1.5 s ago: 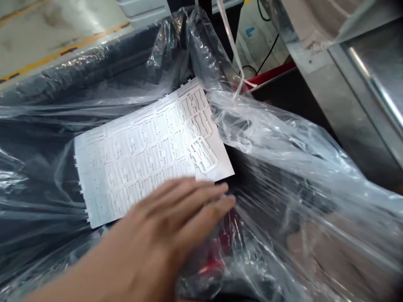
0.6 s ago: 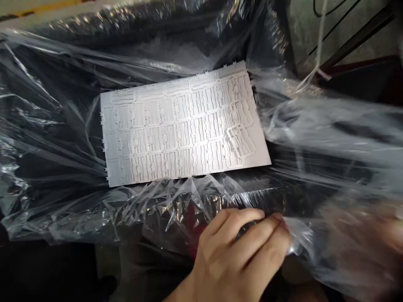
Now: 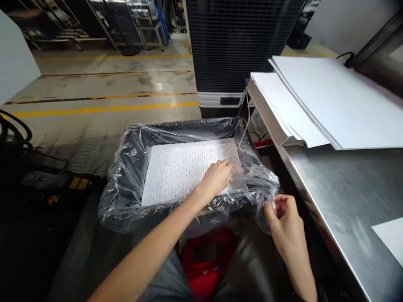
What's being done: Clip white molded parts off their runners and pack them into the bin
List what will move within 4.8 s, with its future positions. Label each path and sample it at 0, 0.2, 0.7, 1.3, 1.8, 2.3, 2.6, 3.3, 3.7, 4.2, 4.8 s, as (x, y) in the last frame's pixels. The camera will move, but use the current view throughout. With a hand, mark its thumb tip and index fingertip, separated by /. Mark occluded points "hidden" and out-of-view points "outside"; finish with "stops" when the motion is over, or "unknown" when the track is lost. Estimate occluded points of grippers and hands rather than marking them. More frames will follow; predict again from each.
clear plastic bin liner: (189, 180) (188, 176) (172, 174) (175, 173) (180, 171) (182, 167) (179, 166) (195, 176) (187, 175) (184, 172) (181, 172)
sheet of white molded parts: (191, 170) (188, 168) (191, 169) (192, 168) (194, 169) (194, 168) (194, 168) (200, 174) (196, 172) stops
left hand: (232, 177)/(232, 171) (240, 182)/(242, 167) (243, 189)/(243, 166) (232, 179)/(236, 174) (237, 183)/(242, 180) (237, 174)/(241, 173) (233, 169)/(236, 164) (240, 177)/(237, 164) (235, 176)/(233, 163) (232, 175)/(233, 168) (231, 164)/(237, 166)
right hand: (266, 201)/(274, 202) (265, 206)/(278, 194) (266, 168)/(262, 165) (246, 175)/(236, 170) (254, 170)/(254, 170) stops

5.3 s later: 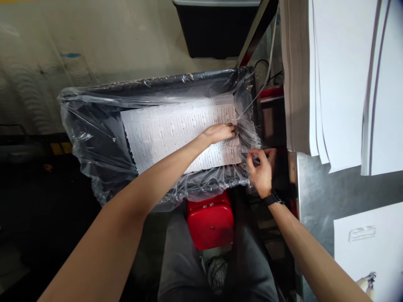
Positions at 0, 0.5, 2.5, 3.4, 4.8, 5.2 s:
left hand: (228, 135)/(231, 135) (227, 133)/(229, 138) (183, 173)/(182, 158) (212, 137)/(213, 122) (149, 125)/(142, 115) (186, 131)/(182, 116)

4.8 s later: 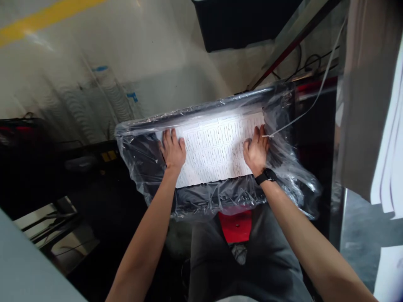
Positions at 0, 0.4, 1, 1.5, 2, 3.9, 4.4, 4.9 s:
left hand: (182, 140)/(174, 130) (216, 145)/(211, 130) (249, 152)/(245, 143) (247, 154)/(250, 146) (260, 165)/(269, 155) unknown
right hand: (250, 142)/(257, 128) (251, 154)/(257, 138) (259, 175)/(255, 164) (258, 156)/(259, 144) (270, 188)/(271, 171) (254, 169)/(259, 167) (251, 165)/(255, 162) (248, 169)/(250, 166)

